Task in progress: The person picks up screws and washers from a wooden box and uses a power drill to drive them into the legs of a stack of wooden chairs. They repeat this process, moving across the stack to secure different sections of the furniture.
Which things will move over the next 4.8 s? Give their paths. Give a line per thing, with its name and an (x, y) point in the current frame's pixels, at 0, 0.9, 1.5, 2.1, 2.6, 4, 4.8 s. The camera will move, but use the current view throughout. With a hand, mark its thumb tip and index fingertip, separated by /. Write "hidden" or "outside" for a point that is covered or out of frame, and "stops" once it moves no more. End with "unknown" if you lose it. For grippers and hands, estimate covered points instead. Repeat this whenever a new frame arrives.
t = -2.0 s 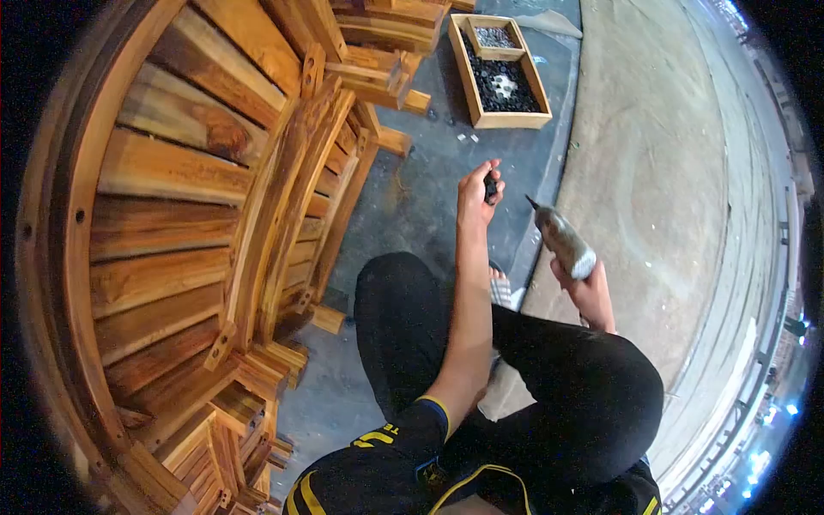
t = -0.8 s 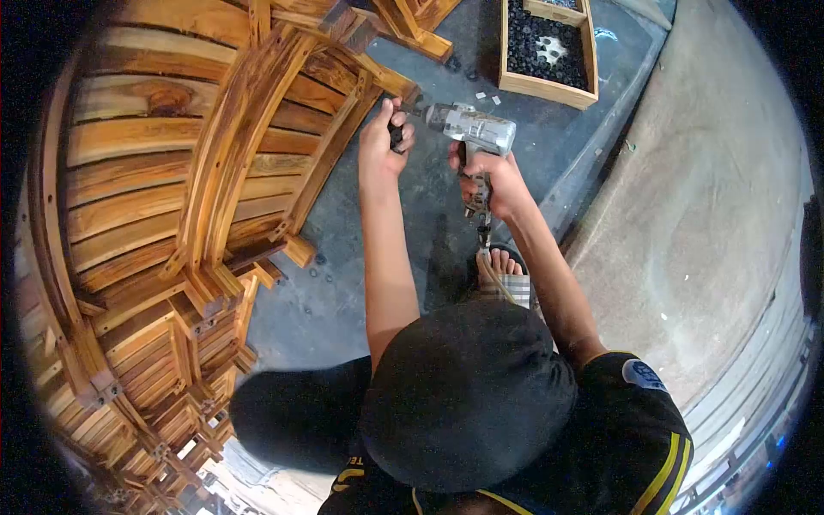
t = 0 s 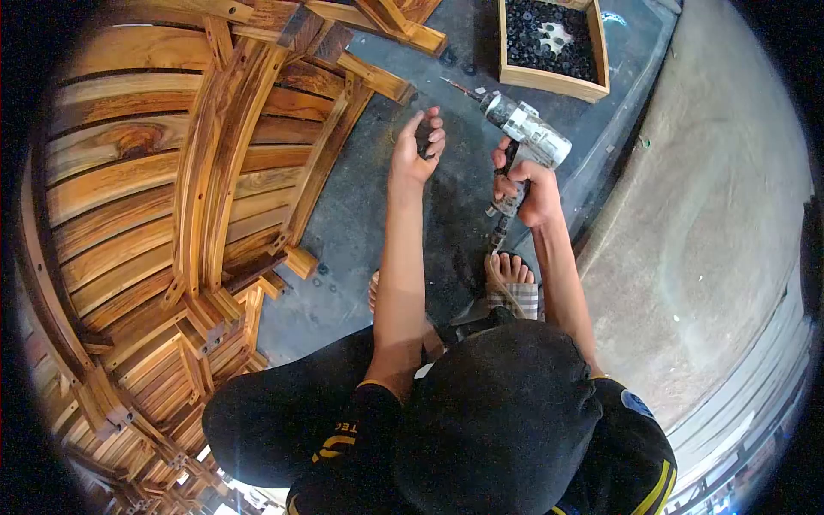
silver pneumatic drill: (525, 131) (504, 141) (509, 142) (510, 142) (508, 145) (492, 141) (482, 134)
left hand: (421, 115)/(434, 111) (415, 115)/(428, 115) (409, 120)/(425, 113) (422, 112)/(436, 112) (413, 94)/(430, 102) (422, 93)/(433, 102) (419, 99)/(427, 95)
right hand: (517, 175)/(506, 147) (501, 185)/(488, 158) (504, 188)/(492, 159) (505, 187)/(494, 160) (501, 188)/(489, 163) (473, 168)/(470, 151) (466, 160)/(460, 144)

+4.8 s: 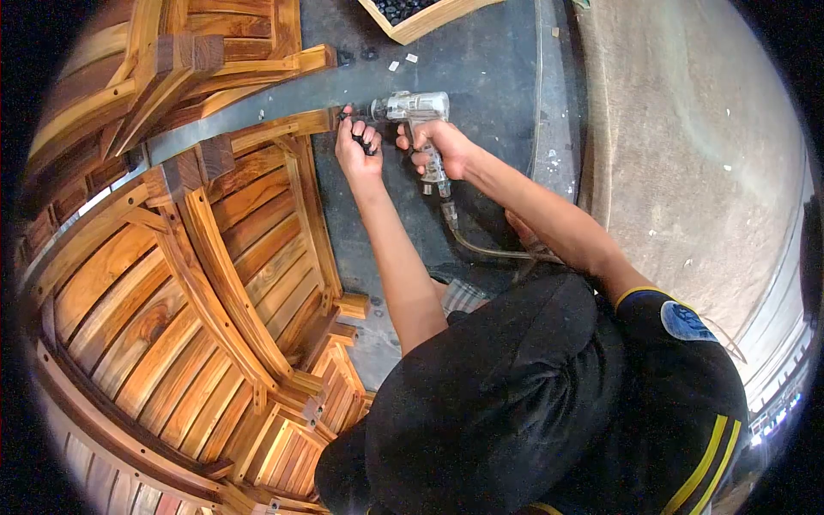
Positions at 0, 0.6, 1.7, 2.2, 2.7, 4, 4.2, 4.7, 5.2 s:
silver pneumatic drill: (415, 111) (413, 115) (411, 115) (410, 117) (411, 116) (408, 116) (409, 116) (412, 125) (379, 162)
handful of black washers: (364, 143) (359, 193) (351, 202) (345, 203) (355, 199) (358, 203) (363, 204) (339, 196) (284, 232)
left hand: (344, 118)/(349, 109) (342, 172)/(346, 159) (332, 188)/(330, 171) (319, 190)/(322, 187) (330, 182)/(335, 179) (325, 194)/(333, 182) (332, 193)/(341, 182) (301, 185)/(316, 171) (227, 216)/(251, 199)
right hand: (416, 146)/(403, 133) (414, 145)/(402, 134) (413, 143)/(403, 131) (411, 144)/(399, 133) (408, 145)/(400, 133) (408, 143)/(398, 132) (409, 143)/(398, 132) (426, 165)/(406, 149) (424, 224)/(391, 203)

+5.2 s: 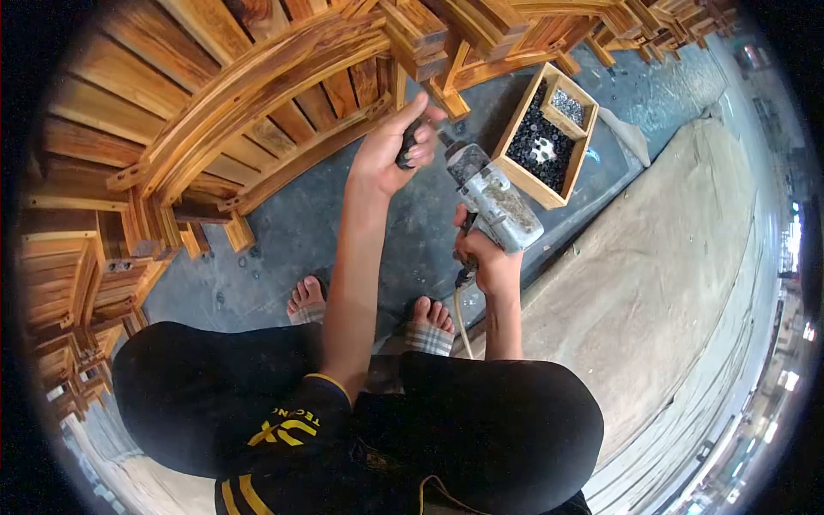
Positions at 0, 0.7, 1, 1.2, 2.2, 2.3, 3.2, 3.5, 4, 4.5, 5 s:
silver pneumatic drill: (494, 200) (506, 209) (514, 210) (520, 208) (510, 221) (508, 220) (498, 221) (493, 221) (488, 218) (486, 215) (498, 189)
handful of black washers: (408, 145) (416, 153) (420, 159) (424, 157) (407, 155) (406, 157) (397, 155) (392, 151) (399, 153) (404, 157) (411, 134)
left hand: (414, 94)/(434, 115) (439, 101)/(464, 122) (438, 100)/(474, 101) (437, 95)/(479, 96) (408, 107)/(417, 127) (408, 109)/(419, 127) (401, 115)/(418, 118) (392, 112)/(409, 115) (403, 106)/(419, 119) (418, 109)/(427, 123) (430, 89)/(438, 99)
right hand: (465, 243)/(465, 217) (471, 243)/(472, 221) (475, 248)/(476, 217) (478, 250)/(480, 212) (472, 256)/(473, 232) (472, 256)/(473, 232) (462, 256)/(464, 234) (460, 256)/(460, 232) (457, 251)/(458, 232) (461, 251)/(462, 231) (470, 226)/(471, 206)

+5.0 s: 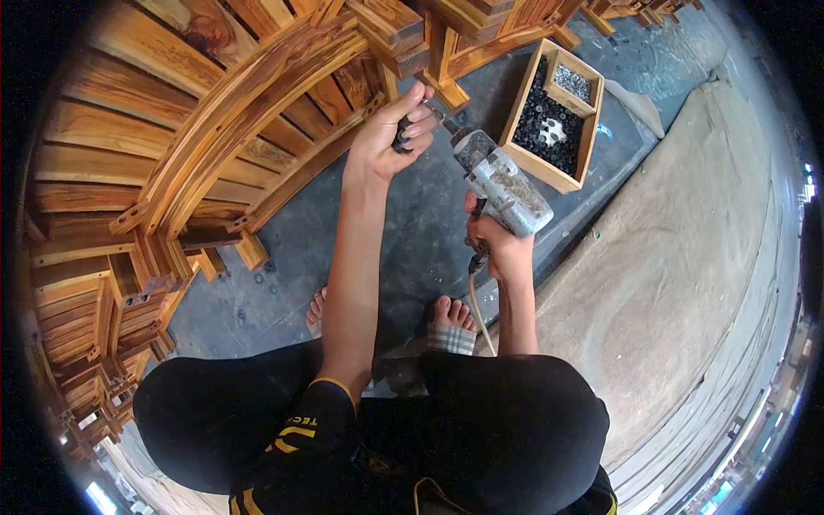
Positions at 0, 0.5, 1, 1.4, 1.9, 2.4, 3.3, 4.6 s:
silver pneumatic drill: (502, 184) (488, 157) (488, 156) (490, 154) (490, 151) (488, 148) stops
handful of black washers: (402, 136) (408, 117) (403, 115) (403, 116) (390, 197) (394, 199) (389, 199) (393, 206)
left hand: (415, 86)/(425, 96) (418, 72)/(437, 74) (412, 76)/(433, 71) (411, 76)/(434, 73) (397, 171)/(416, 162) (401, 164)/(421, 161) (386, 162)/(404, 170) (402, 174)/(414, 182)
right hand: (476, 227)/(475, 206) (466, 187)/(467, 168) (465, 187)/(464, 168) (465, 189)/(465, 167) (465, 184)/(463, 164) (463, 182)/(460, 160) stops

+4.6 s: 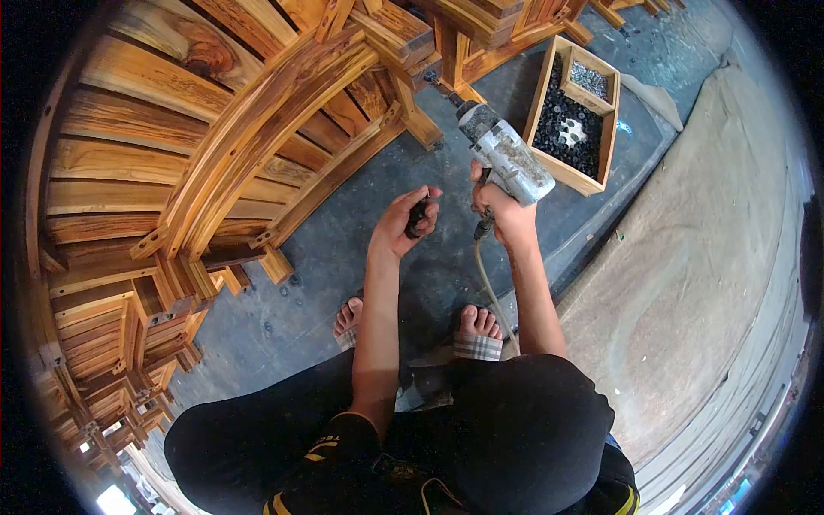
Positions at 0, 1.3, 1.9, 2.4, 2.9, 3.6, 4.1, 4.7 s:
silver pneumatic drill: (506, 154) (504, 181) (505, 158) (505, 155) (509, 186) (514, 185) (508, 206) (502, 213)
handful of black washers: (416, 219) (412, 148) (402, 177) (399, 185) (417, 135) (415, 163) (400, 154) (404, 154)
left hand: (423, 186)/(436, 194) (411, 90)/(425, 104) (392, 133)/(409, 144) (393, 138)/(408, 150) (411, 73)/(426, 91) (408, 115)/(433, 118) (397, 118)/(422, 119) (402, 98)/(425, 113)
right hand: (484, 192)/(482, 170) (489, 208)/(483, 191) (486, 189)/(483, 168) (483, 187)/(480, 164) (487, 215)/(485, 193) (489, 220)/(485, 199) (483, 239)/(480, 218) (483, 245)/(481, 229)

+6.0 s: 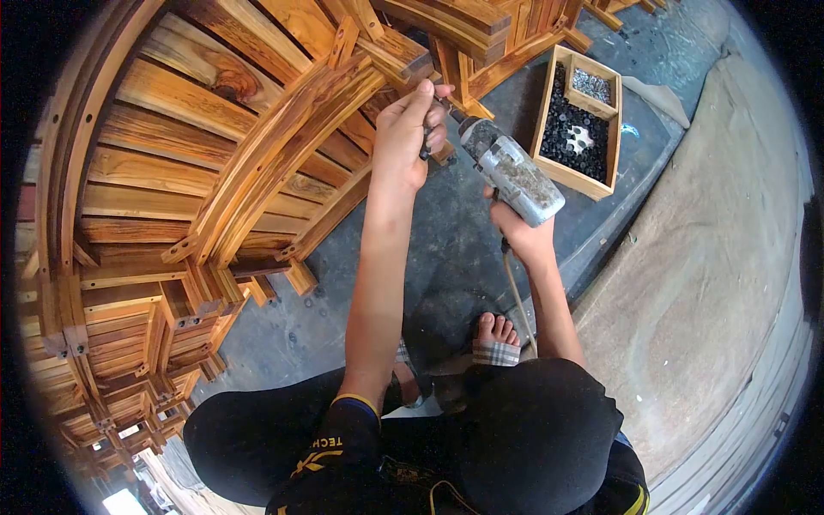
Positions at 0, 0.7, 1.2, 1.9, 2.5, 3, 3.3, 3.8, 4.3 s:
silver pneumatic drill: (511, 173) (509, 153) (509, 154) (507, 153) (506, 151) (502, 148) stops
handful of black washers: (425, 142) (420, 126) (419, 138) (417, 153) (423, 216) (429, 223) stops
left hand: (430, 84)/(450, 93) (423, 83)/(443, 78) unknown
right hand: (496, 204)/(490, 184) (491, 186)/(488, 163) (489, 185)/(488, 161) (487, 187)/(485, 165) (487, 184)/(483, 165) (487, 179)/(483, 163) stops

